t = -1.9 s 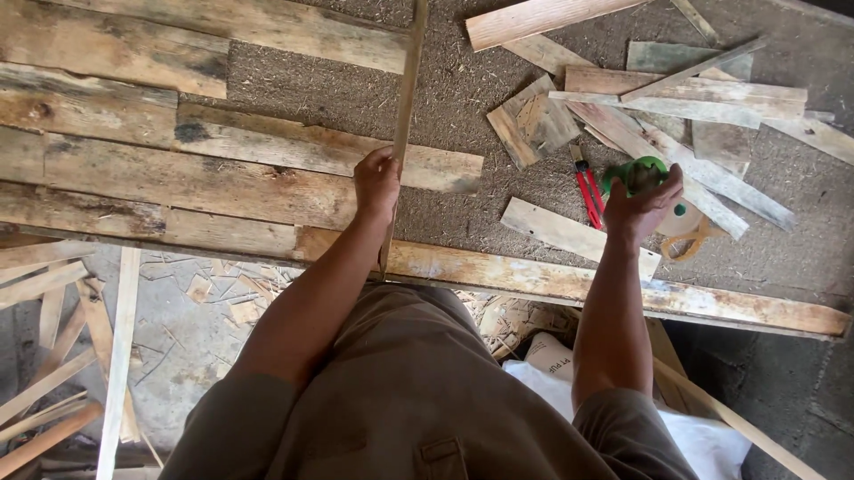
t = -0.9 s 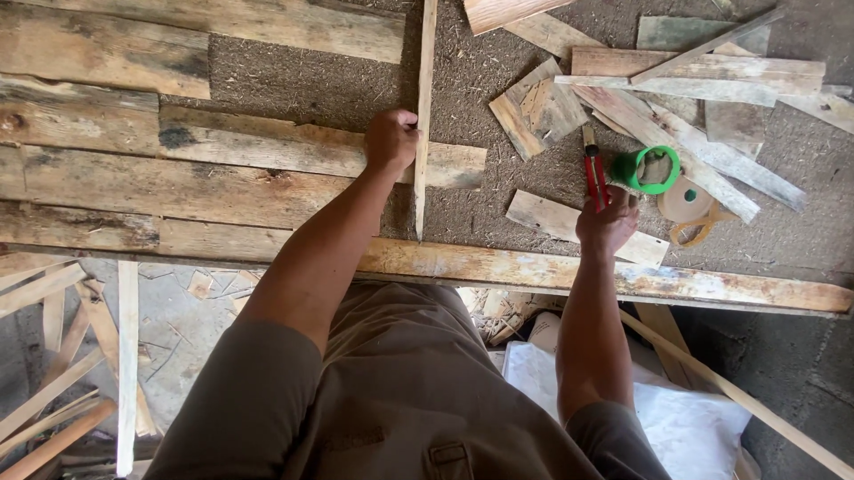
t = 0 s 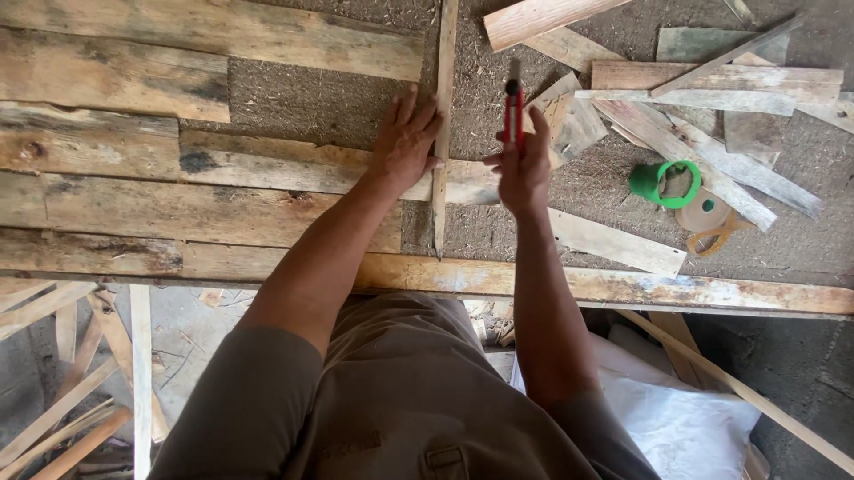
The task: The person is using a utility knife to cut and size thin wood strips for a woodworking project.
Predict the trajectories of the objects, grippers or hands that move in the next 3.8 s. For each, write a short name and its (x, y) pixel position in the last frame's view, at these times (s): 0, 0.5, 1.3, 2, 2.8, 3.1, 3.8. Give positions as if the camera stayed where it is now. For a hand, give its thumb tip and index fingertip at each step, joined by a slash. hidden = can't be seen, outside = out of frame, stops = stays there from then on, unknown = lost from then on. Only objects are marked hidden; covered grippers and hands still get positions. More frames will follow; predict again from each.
red utility knife: (514, 109) (457, 31) (452, 12) (451, 9) stops
left hand: (439, 167)/(442, 113) (440, 173)/(435, 108) (441, 173)/(437, 105) (438, 176)/(430, 101) (436, 176)/(428, 110) stops
right hand: (515, 142)/(533, 111) (463, 98)/(470, 26) (459, 87)/(465, 12) (456, 85)/(463, 9) (459, 93)/(459, 21) (456, 88)/(455, 14) (456, 86)/(459, 11)

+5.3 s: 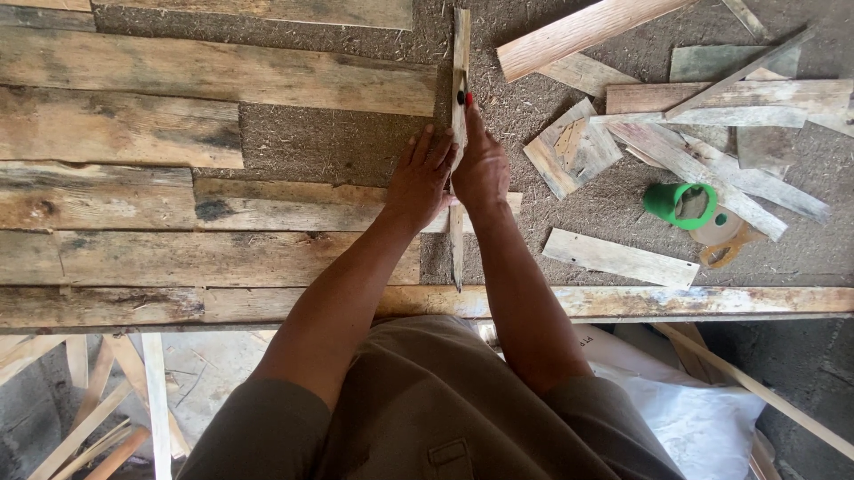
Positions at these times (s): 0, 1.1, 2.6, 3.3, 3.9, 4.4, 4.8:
long thin wood strip: (458, 144) (457, 138) (250, 160) (27, 181) outside outside outside
red utility knife: (467, 101) (466, 149) (251, 230) outside outside outside outside
left hand: (459, 202)/(455, 141) (458, 202)/(454, 140) (268, 288)/(216, 266) (3, 233)/(11, 216) outside outside outside
right hand: (475, 160)/(474, 102) (479, 203)/(474, 151) (282, 254)/(255, 220) outside outside outside outside

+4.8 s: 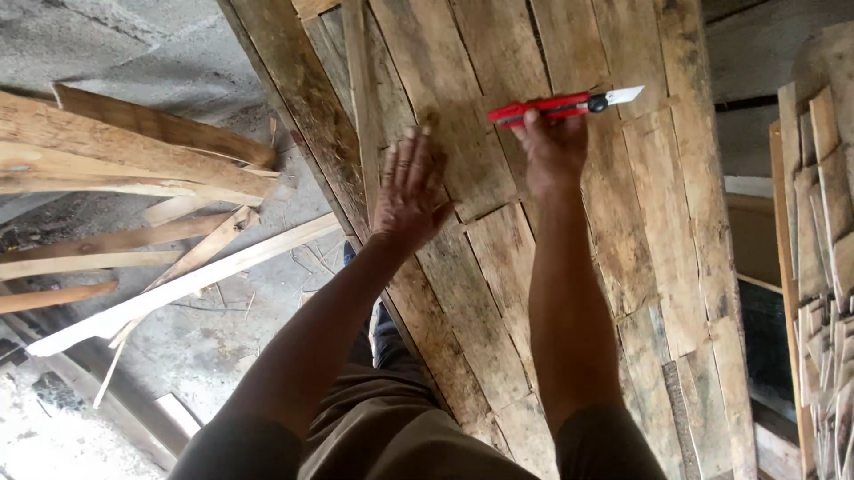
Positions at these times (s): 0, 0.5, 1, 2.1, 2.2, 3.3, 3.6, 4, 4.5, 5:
red utility knife: (560, 108) (537, 65) (536, 62) (486, 90) (475, 103) (452, 127) (446, 128) (562, 195) (564, 206) (509, 230)
left hand: (460, 201)/(443, 145) (468, 200)/(451, 145) (468, 201)/(450, 146) (454, 195)/(434, 161) (441, 194)/(412, 151) (405, 203)/(382, 150) (405, 203)/(383, 151) (405, 196)/(379, 146) (407, 200)/(383, 151) (406, 200)/(385, 154)
right hand: (532, 114)/(545, 105) (508, 79)/(520, 72) (511, 82)/(517, 74) (458, 96)/(468, 91) (448, 104)/(462, 98) (430, 125)/(437, 125) (428, 123)/(437, 123) (536, 184)/(556, 190) (541, 195)/(555, 199) (488, 224)/(490, 229)

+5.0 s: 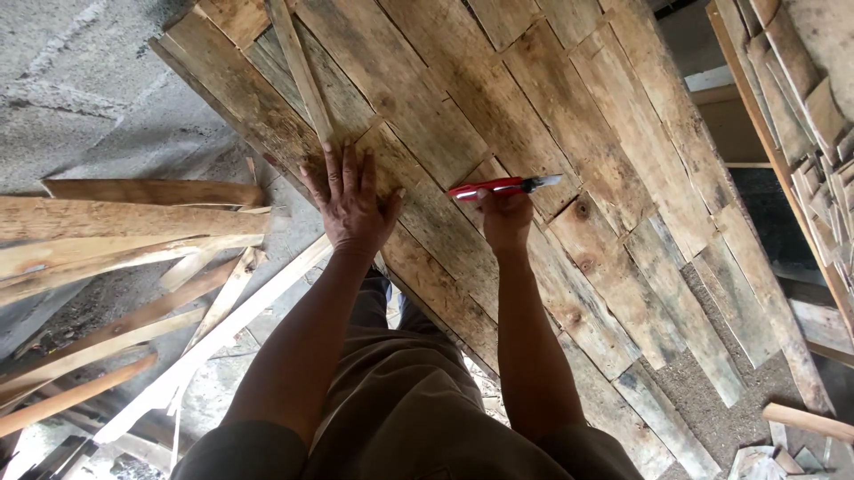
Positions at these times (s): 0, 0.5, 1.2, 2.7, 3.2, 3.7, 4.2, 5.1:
red utility knife: (503, 188) (506, 186) (514, 194) (500, 187) (563, 65) (551, 37) (560, 33) outside
left hand: (401, 189)/(368, 150) (403, 188)/(368, 150) (454, 217)/(449, 175) (449, 212)/(443, 170) (483, 153)/(465, 101) (489, 143)/(464, 86) (484, 144)/(463, 87) (484, 133)/(463, 77)
right hand: (481, 189)/(484, 193) (489, 186)/(494, 186) (493, 198)/(499, 197) (485, 191)/(487, 190) (541, 60)/(553, 62) (525, 37)/(538, 33) (533, 27)/(535, 27) outside

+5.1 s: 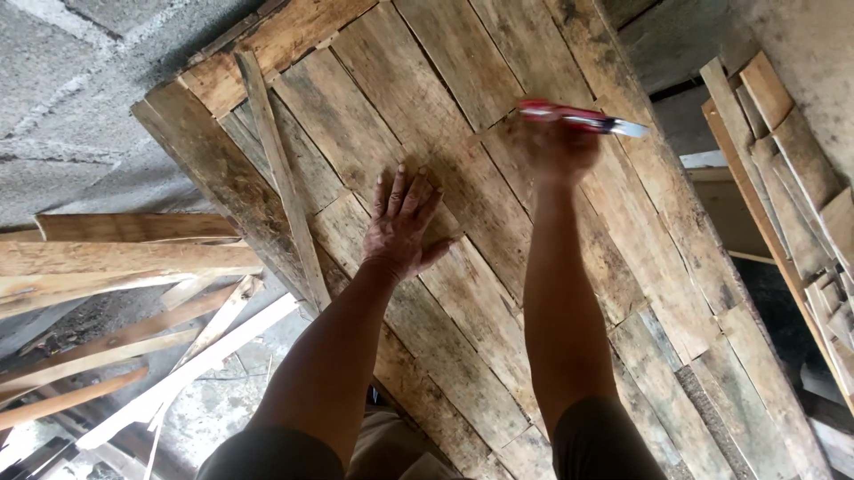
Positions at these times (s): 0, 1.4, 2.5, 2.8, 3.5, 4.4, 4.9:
red utility knife: (578, 117) (638, 128) (654, 114) (586, 68) (532, 76) (506, 62) (527, 19)
left hand: (454, 242)/(438, 185) (450, 240)/(438, 182) (449, 245)/(437, 186) (448, 245)/(437, 184) (440, 249)/(425, 178) outside (432, 2)/outside
right hand: (555, 112)/(563, 113) (613, 124)/(626, 127) (632, 104)/(644, 107) (556, 62)/(563, 65) (511, 65)/(525, 66) (482, 51)/(491, 53) (505, 13)/(515, 12)

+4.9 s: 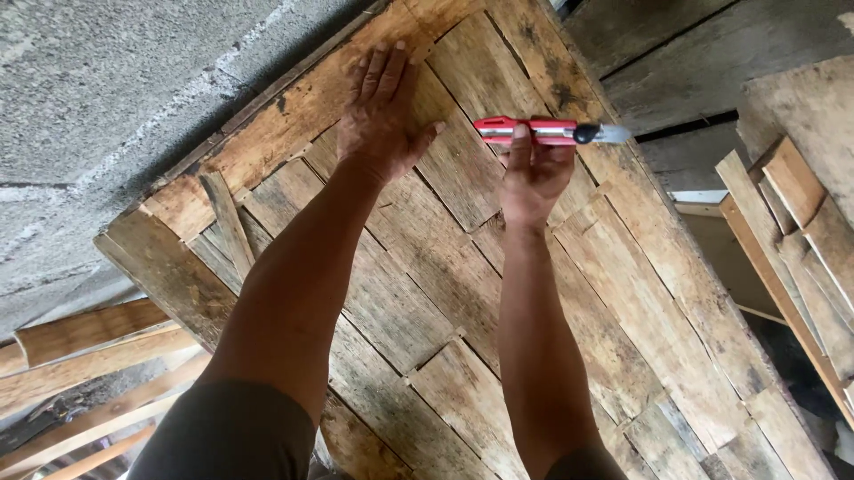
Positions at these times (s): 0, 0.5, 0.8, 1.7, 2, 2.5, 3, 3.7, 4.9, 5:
long thin wood strip: (237, 247) (237, 247) (237, 247) (284, 344) (274, 343) (435, 383) outside outside outside outside
red utility knife: (550, 132) (508, 341) (523, 404) (523, 459) (526, 460) (491, 477) outside outside outside outside
left hand: (443, 120)/(411, 50) (428, 109)/(379, 28) (299, 123)/(246, 80) (335, 422)/(301, 427) (328, 412)/(314, 410) outside/(422, 467) outside outside outside outside
right hand: (525, 128)/(534, 122) (486, 339)/(493, 332) (501, 405)/(503, 392) (507, 462)/(505, 451) (510, 469)/(508, 458) outside/(476, 474) outside outside outside outside

